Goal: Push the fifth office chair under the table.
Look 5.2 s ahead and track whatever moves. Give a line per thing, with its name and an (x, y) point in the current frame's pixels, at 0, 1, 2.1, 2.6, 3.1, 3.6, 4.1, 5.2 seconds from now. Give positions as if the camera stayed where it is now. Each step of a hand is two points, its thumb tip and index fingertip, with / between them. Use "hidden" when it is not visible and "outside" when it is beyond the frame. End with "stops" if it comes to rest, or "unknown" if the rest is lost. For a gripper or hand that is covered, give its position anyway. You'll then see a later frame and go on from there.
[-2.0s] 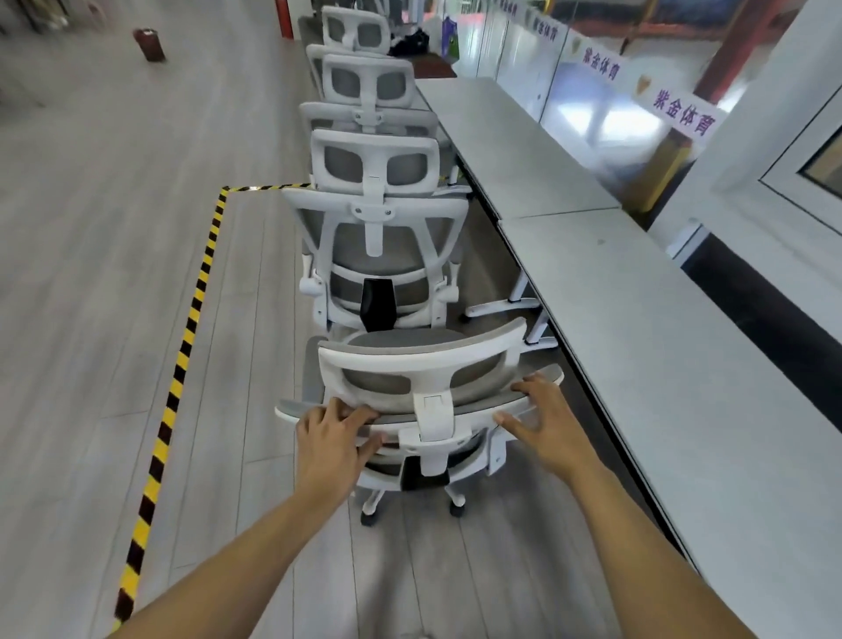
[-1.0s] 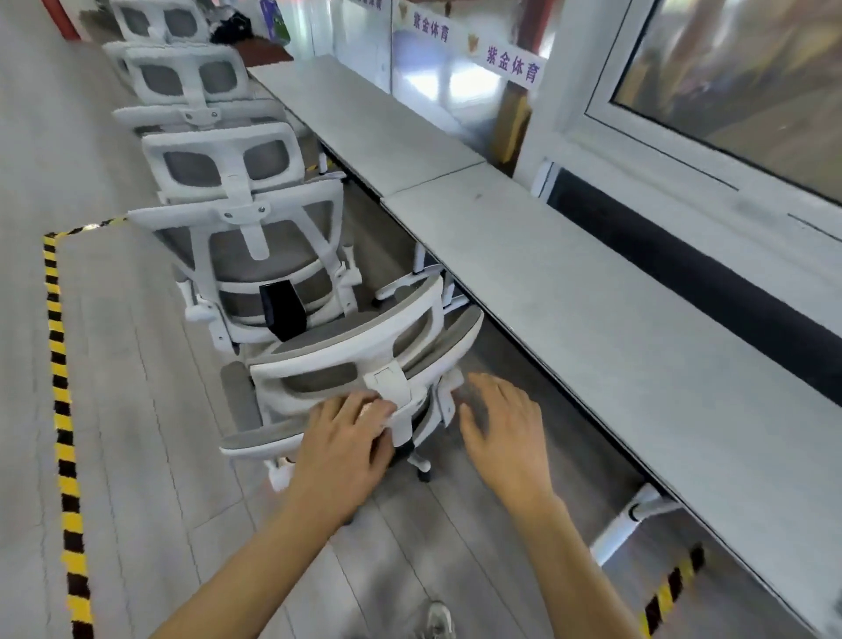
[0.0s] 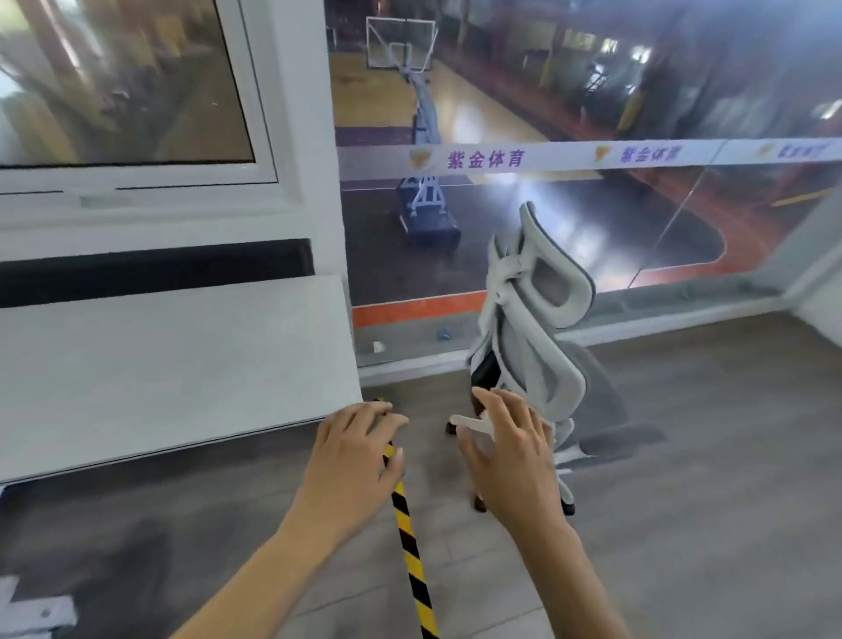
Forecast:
white and gray office chair: (533, 356) (527, 343) (538, 424) (518, 526) outside outside outside (288, 606)
left hand: (397, 449)/(403, 424) (496, 262)/(500, 255) (521, 373)/(524, 361) (485, 532)/(470, 506) outside outside outside outside
right hand: (465, 429)/(477, 394) (520, 319)/(527, 306) (610, 418)/(626, 416) (617, 586)/(634, 565) outside outside outside outside

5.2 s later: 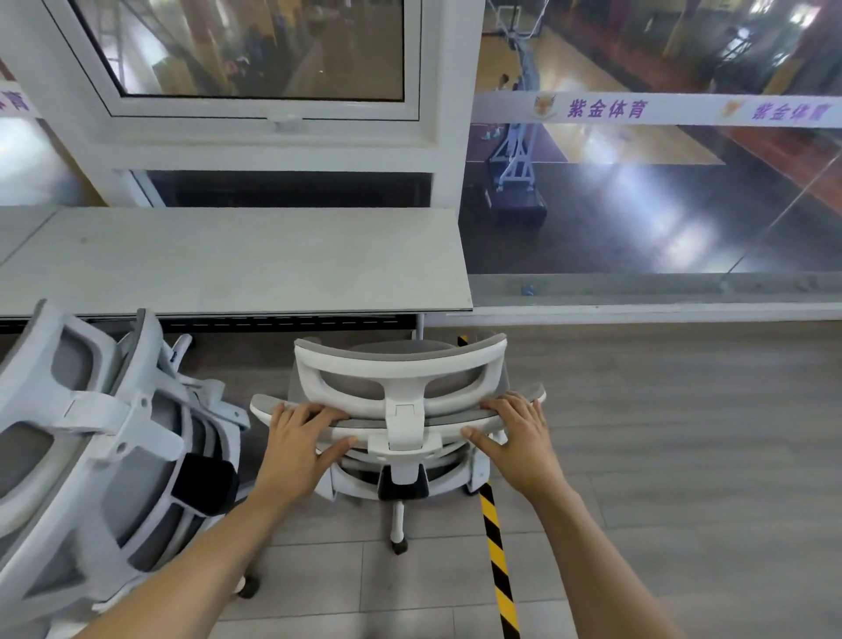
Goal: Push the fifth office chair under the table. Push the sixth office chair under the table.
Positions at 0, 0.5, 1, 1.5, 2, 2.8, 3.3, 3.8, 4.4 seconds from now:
white and gray office chair: (112, 468) (112, 468) (112, 468) (112, 468) (112, 468) (103, 501) (66, 574) outside (1, 571)
white and gray office chair: (404, 435) (407, 432) (406, 433) (418, 423) stops
left hand: (352, 434)/(346, 419) (355, 436)/(348, 421) (340, 449)/(339, 431) (193, 500)/(194, 474) (29, 561)/(23, 529) outside outside outside outside
right hand: (468, 427)/(482, 404) (469, 424)/(482, 404) (476, 432)/(480, 408) (295, 452)/(291, 423) (119, 443)/(108, 422) (118, 402)/(119, 400) (52, 536)/(65, 536) outside outside

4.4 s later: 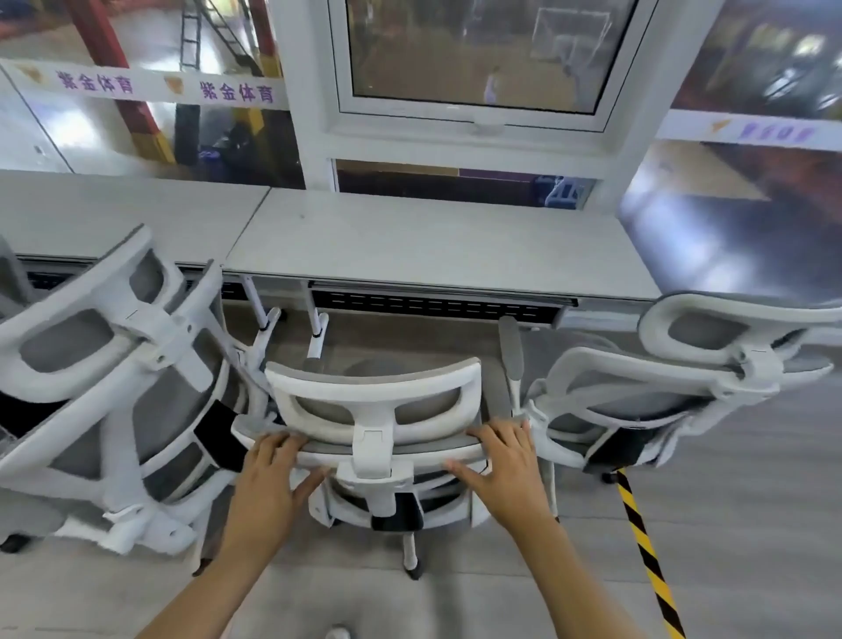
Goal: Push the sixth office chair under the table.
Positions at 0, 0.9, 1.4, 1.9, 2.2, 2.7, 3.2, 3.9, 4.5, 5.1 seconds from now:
white and gray office chair: (382, 461) (375, 387) (376, 387) (476, 406) stops
white and gray office chair: (132, 402) (132, 402) (132, 402) (132, 402) (132, 402) (165, 394) (168, 400) (96, 467) (48, 501) (96, 402)
left hand: (327, 466)/(307, 447) (323, 371)/(310, 353) (302, 380)/(300, 360) (214, 387)/(214, 373) (120, 402)/(117, 387) (105, 405)/(94, 388) (66, 412)/(72, 399) outside outside outside
right hand: (449, 457)/(468, 438) (422, 367)/(440, 355) (423, 370)/(432, 356) (285, 346)/(282, 325) (197, 337)/(185, 311) (182, 295)/(181, 294) (175, 308)/(184, 313) (47, 437)/(72, 444) outside/(4, 490) (41, 383)/(82, 372)

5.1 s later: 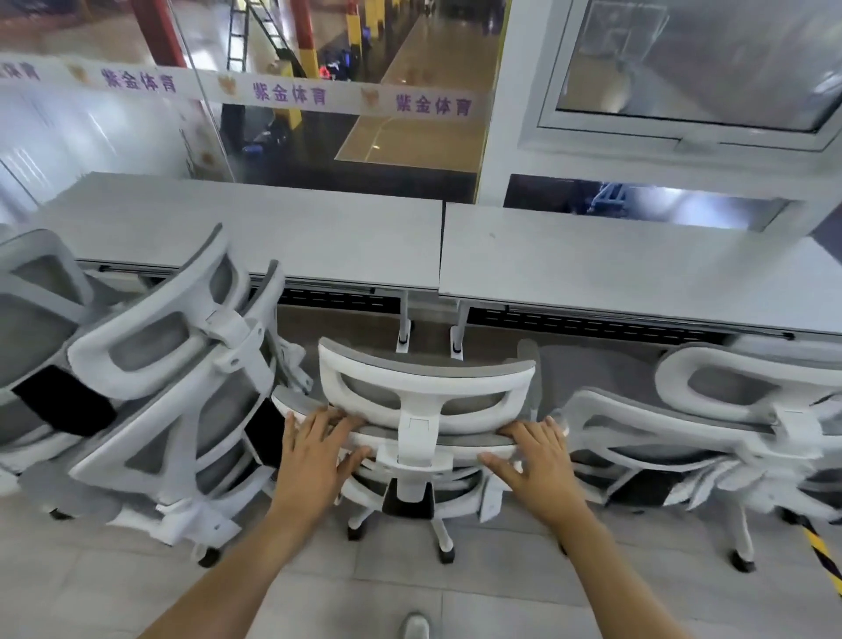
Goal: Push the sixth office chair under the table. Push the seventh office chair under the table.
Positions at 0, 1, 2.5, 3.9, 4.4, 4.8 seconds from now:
white and gray office chair: (416, 448) (421, 402) (410, 399) stops
white and gray office chair: (184, 402) (184, 402) (227, 402) (170, 460) (183, 417) (190, 392)
left hand: (366, 445)/(360, 424) (367, 387)/(369, 365) (130, 439)/(135, 412) outside outside (3, 362)/(17, 348)
right hand: (485, 451)/(498, 435) (484, 391)/(493, 375) (238, 320)/(241, 323) (52, 465)/(117, 439) (87, 393)/(148, 384) (109, 358)/(160, 349)

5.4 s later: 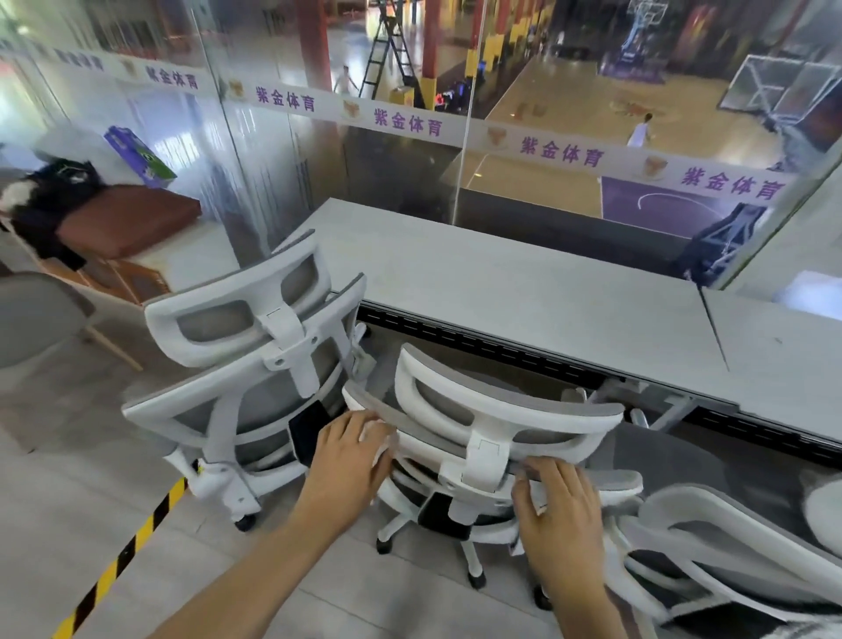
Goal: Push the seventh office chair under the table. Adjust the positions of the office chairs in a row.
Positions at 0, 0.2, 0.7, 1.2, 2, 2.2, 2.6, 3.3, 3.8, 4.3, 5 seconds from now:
white and gray office chair: (480, 468) (494, 479) (494, 479) (494, 479) (494, 479) (494, 479) (494, 479) (494, 479) (494, 479) (533, 505) (519, 469)
white and gray office chair: (257, 382) (257, 382) (272, 376) (284, 383) (230, 408) (221, 407) (210, 383) (203, 355) (196, 343) (170, 332) (159, 338)
left hand: (388, 449)/(389, 435) (329, 434)/(333, 423) (214, 397)/(216, 376) (200, 390)/(204, 379) (68, 380)/(78, 362) (69, 370)/(83, 356) (77, 342)/(89, 329) (76, 301)/(94, 292) (60, 312)/(72, 297) (207, 340)/(222, 322) (234, 333)/(236, 324)
right hand: (526, 481)/(524, 470) (434, 452)/(432, 439) (298, 368)/(296, 349) (314, 315)/(314, 317) (169, 371)/(194, 373) (165, 380)/(208, 374) (165, 347)/(211, 345) (146, 310)/(192, 319) (161, 330)/(182, 318) (328, 410)/(352, 391) (347, 363)/(363, 369)

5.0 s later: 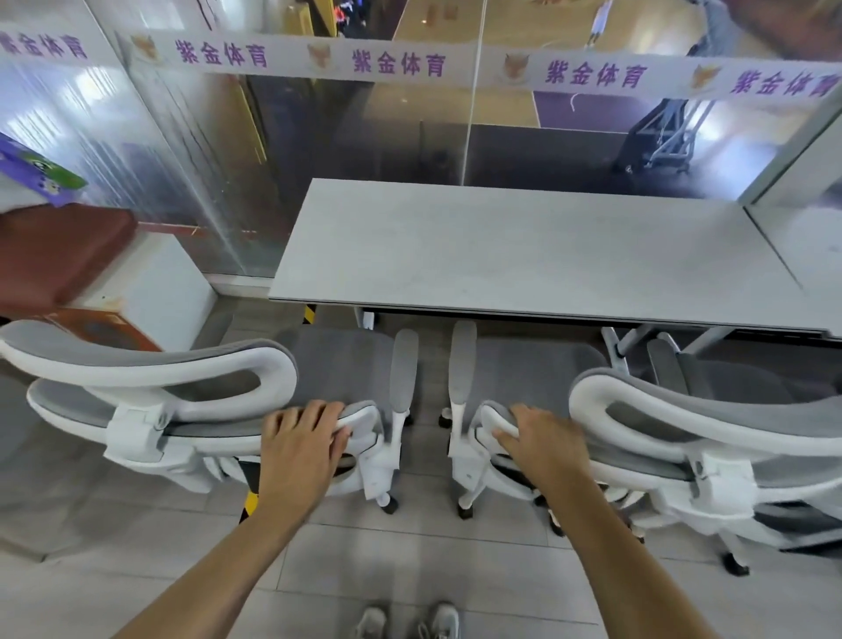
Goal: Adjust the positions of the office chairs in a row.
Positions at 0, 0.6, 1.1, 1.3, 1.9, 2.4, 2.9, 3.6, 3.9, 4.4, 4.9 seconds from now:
white and gray office chair: (645, 455) (634, 480) (628, 472) (634, 476) (618, 466) (624, 465) (623, 460) (624, 460) (620, 464) (616, 484) (616, 484)
white and gray office chair: (197, 428) (189, 424) (181, 425) (184, 427) (189, 424) (185, 428) (180, 428) (177, 432) (167, 434) (203, 451) (203, 451)
left hand: (342, 426)/(335, 411) (341, 426)/(334, 412) (339, 428)/(331, 413) (342, 428)/(333, 413) (343, 427)/(335, 411) (341, 429)/(334, 413) (337, 429)/(331, 416) (342, 429)/(336, 416) (339, 434)/(339, 416) (446, 467)/(452, 438) outside/(810, 625)
right hand: (496, 424)/(512, 423) (489, 488)/(509, 477) (479, 461)/(501, 454) (485, 466)/(505, 460) (474, 474)/(494, 464) (479, 470)/(497, 463) (474, 435)/(493, 435) (473, 451)/(494, 451) (472, 445)/(490, 432) (529, 482)/(545, 448) outside

